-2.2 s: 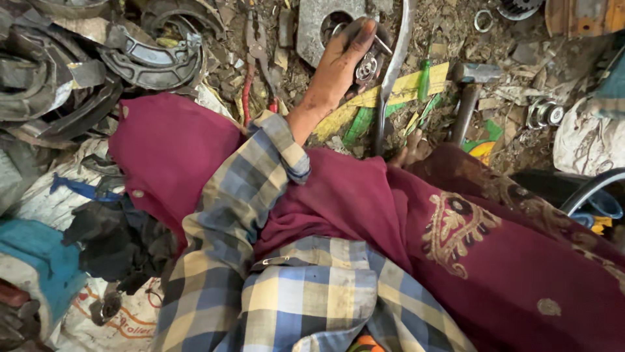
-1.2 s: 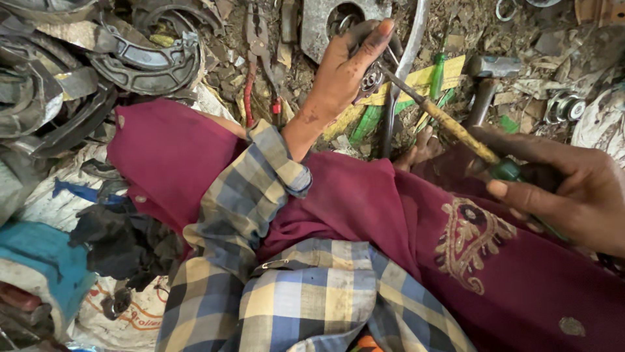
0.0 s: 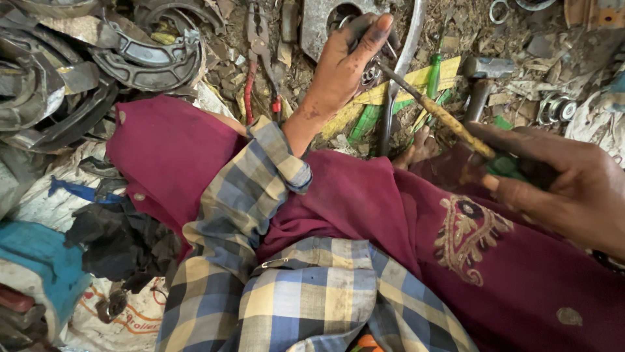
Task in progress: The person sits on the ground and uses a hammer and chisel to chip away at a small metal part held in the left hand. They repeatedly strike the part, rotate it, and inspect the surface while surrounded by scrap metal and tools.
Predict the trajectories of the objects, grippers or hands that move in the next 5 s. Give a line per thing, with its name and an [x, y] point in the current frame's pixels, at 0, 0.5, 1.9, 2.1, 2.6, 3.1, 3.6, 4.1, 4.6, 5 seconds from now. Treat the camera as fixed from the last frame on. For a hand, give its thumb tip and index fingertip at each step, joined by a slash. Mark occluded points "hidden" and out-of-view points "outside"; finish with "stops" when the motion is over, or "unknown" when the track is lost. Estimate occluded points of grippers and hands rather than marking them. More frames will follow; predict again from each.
small metal part with bearing: [372, 57] [374, 50] [370, 51] [366, 52] [363, 48] [362, 43] [363, 46] [365, 47] [369, 49] [362, 49]
long screwdriver with yellow-wrapped shaft and green handle: [477, 145] [478, 150] [474, 150] [465, 147] [477, 126] [471, 116] [475, 119] [480, 120] [497, 110] [482, 118]
left hand: [382, 31]/[393, 23] [374, 31]/[387, 37] [376, 40]/[372, 35] [371, 45]/[374, 46] [367, 35]/[372, 37] [358, 26]/[367, 28] [364, 25]/[365, 20] [364, 30]/[374, 24] [370, 34]/[381, 32] [354, 21]/[374, 26]
right hand: [493, 185]/[482, 137] [495, 167]/[484, 137] [510, 163]/[491, 146] [488, 176]/[484, 151] [498, 159]/[533, 152] [503, 163]/[537, 146] [509, 157]/[536, 133] [513, 153]/[543, 155] [538, 137]/[564, 127] [529, 151]/[546, 119]

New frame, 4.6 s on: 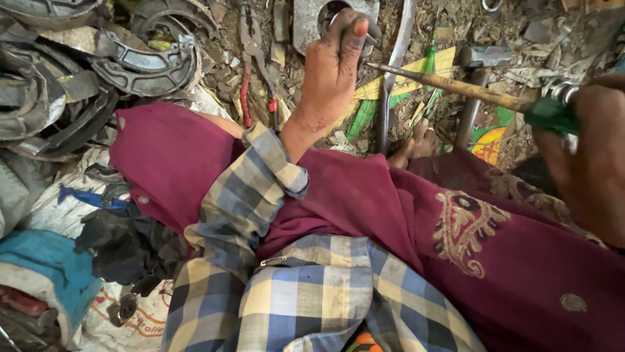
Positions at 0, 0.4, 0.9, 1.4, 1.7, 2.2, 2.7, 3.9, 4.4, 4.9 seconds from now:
small metal part with bearing: [361, 44] [354, 45] [354, 43] [355, 45] [354, 46] [355, 46] [354, 41] [342, 37] [345, 38] [338, 37]
long screwdriver with yellow-wrapped shaft and green handle: [493, 98] [478, 107] [496, 94] [480, 105] [482, 103] [480, 106] [481, 107] [463, 113] [458, 109] [454, 118]
left hand: [360, 28]/[372, 27] [343, 17]/[365, 21] [338, 6]/[364, 14] [337, 12]/[368, 17] [341, 13]/outside [340, 12]/[365, 9] [346, 15]/[366, 19] [324, 3]/[343, 6] [322, 8]/[346, 11] [315, 12]/[330, 6]
right hand: [536, 122]/[562, 111] [527, 137]/[543, 103] [544, 143]/[546, 102] [532, 148]/[526, 111] [528, 146]/[526, 105] [527, 150]/[526, 104] [521, 147]/[523, 106] [505, 151]/[505, 108] [497, 143]/[500, 108] [492, 143]/[486, 119]

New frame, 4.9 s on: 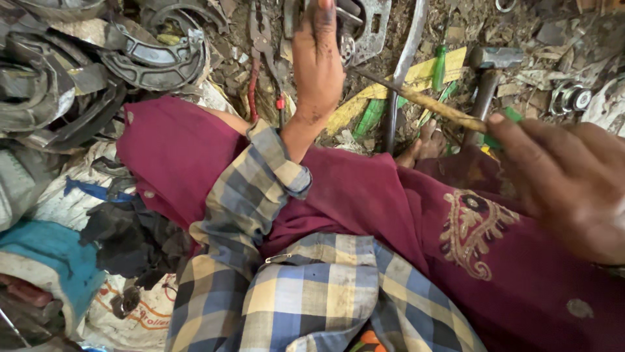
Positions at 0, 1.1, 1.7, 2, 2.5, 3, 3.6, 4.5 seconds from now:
small metal part with bearing: [348, 35] [358, 43] [358, 33] [364, 37] [363, 41] [334, 13] [341, 44] [334, 32]
long screwdriver with yellow-wrapped shaft and green handle: [464, 119] [481, 109] [485, 98] [475, 96] [467, 104] [491, 82] [442, 104] [442, 104]
left hand: [326, 9]/[341, 3] [335, 14]/outside [332, 7]/[356, 6] [340, 8]/[371, 17] [344, 13]/[370, 28] [344, 6]/outside [348, 40]/[346, 24] [334, 59]/[333, 36]
right hand: [502, 146]/[496, 122] [529, 131]/[548, 109] [522, 135]/[536, 107] [511, 131]/[525, 101] [497, 131]/[503, 110] [502, 106]/[513, 113] [442, 124]/[461, 109] [464, 91]/[488, 85]

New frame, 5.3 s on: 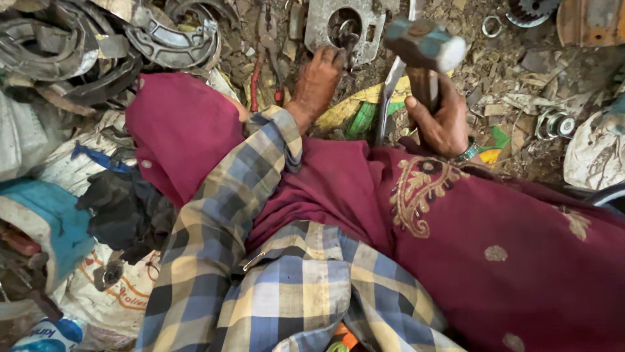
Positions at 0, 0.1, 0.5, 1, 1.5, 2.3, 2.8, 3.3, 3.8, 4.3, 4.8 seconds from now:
hammer with blue-grey head and wooden handle: [424, 64] [429, 65] [428, 51] [406, 55] [401, 61] [441, 70] [448, 51] [417, 57] [405, 81] [391, 87] [398, 78]
left hand: [334, 69]/[343, 47] [339, 72]/[344, 48] [344, 68]/[346, 51] [339, 61]/[347, 47] [341, 60]/[344, 52] [351, 66]/[348, 52] [353, 60]/[347, 54] [343, 61]/[341, 59] [348, 67]/[348, 26] [349, 60]/[346, 35] [348, 69]/[349, 43]
right hand: [411, 102]/[427, 78] [409, 101]/[426, 76] [418, 85]/[428, 72] [403, 88]/[418, 73] [398, 89]/[413, 78] [425, 102]/[426, 96] [433, 90]/[437, 83] [411, 83]/[424, 75] [400, 115]/[408, 107] [388, 120]/[400, 114] [395, 113]/[406, 104]

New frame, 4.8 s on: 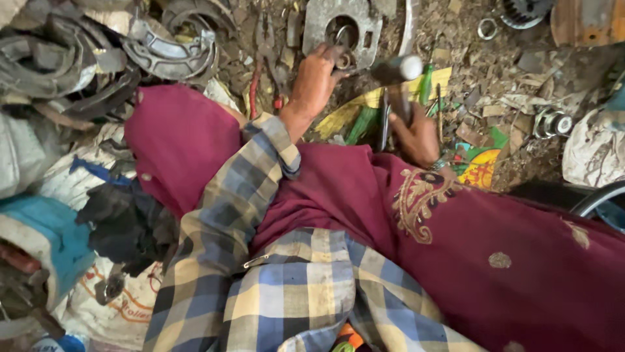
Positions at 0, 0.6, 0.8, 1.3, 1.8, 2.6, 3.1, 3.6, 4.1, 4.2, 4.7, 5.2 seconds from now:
small metal part with bearing: [342, 59] [343, 60] [342, 61] [342, 64] [343, 64] [340, 63] [357, 57] [351, 57] [337, 57] [336, 57] [339, 54] [351, 50]
hammer with blue-grey head and wooden handle: [396, 83] [426, 60] [447, 76] [442, 79] [454, 87] [391, 88] [469, 89] [472, 104] stops
small green screwdriver: [427, 78] [427, 78] [427, 78] [427, 78] [427, 78] [427, 78] [427, 78] [427, 78] [427, 78] [427, 78] [430, 77] [447, 92]
left hand: [345, 74]/[345, 48] [343, 73]/[344, 49] [347, 75]/[344, 51] [348, 76]/[344, 53] [348, 77]/[344, 53] [344, 73]/[339, 52] [346, 54]/[349, 30] [342, 51]/[351, 35] [329, 41]/[341, 32] [327, 40]/[340, 31] [336, 33]/[344, 30] [342, 31]/[354, 25]
right hand: [394, 116]/[403, 107] [411, 97]/[420, 87] [411, 102]/[424, 86] [412, 105]/[421, 91] [415, 106]/[426, 93] [392, 115]/[403, 104] [462, 110]/[453, 112] [481, 109]/[463, 117] [472, 117]/[479, 118] [456, 110]/[463, 107] [416, 90]/[438, 77] [455, 97]/[450, 88]

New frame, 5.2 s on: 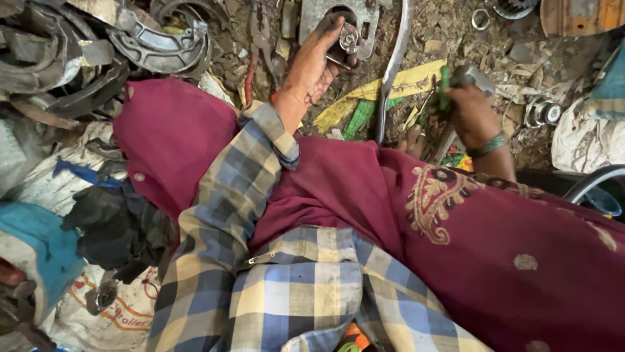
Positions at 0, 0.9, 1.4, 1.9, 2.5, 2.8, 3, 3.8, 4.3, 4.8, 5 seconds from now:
small metal part with bearing: [345, 43] [341, 50] [371, 14] [369, 38] [378, 62] [378, 63] [378, 62] [373, 60] [375, 52] [375, 45] [377, 42]
long screwdriver with yellow-wrapped shaft and green handle: hidden [433, 116] [615, 175] [474, 143] [470, 121] [471, 125] [471, 125] [468, 107] [472, 107] [479, 93] [503, 63]
small green screwdriver: [444, 83] [407, 53] stops
left hand: [336, 23]/[347, 17] [334, 31]/[343, 22] outside [369, 7]/outside [379, 42]/[388, 34] [384, 43]/[392, 39] [385, 40]/[394, 39] [386, 46]/[384, 44] [379, 39]/[385, 35] [382, 37]/[387, 29] [375, 31]/[382, 28]
right hand: [447, 89]/[443, 80] [428, 116]/[439, 111] [575, 105]/[602, 67] [496, 188]/[490, 142] [490, 168]/[480, 120] [487, 170]/[480, 123] [490, 171]/[481, 124] [488, 156]/[486, 113] [498, 147]/[507, 129] [498, 135]/[520, 111] [515, 117]/[521, 110]

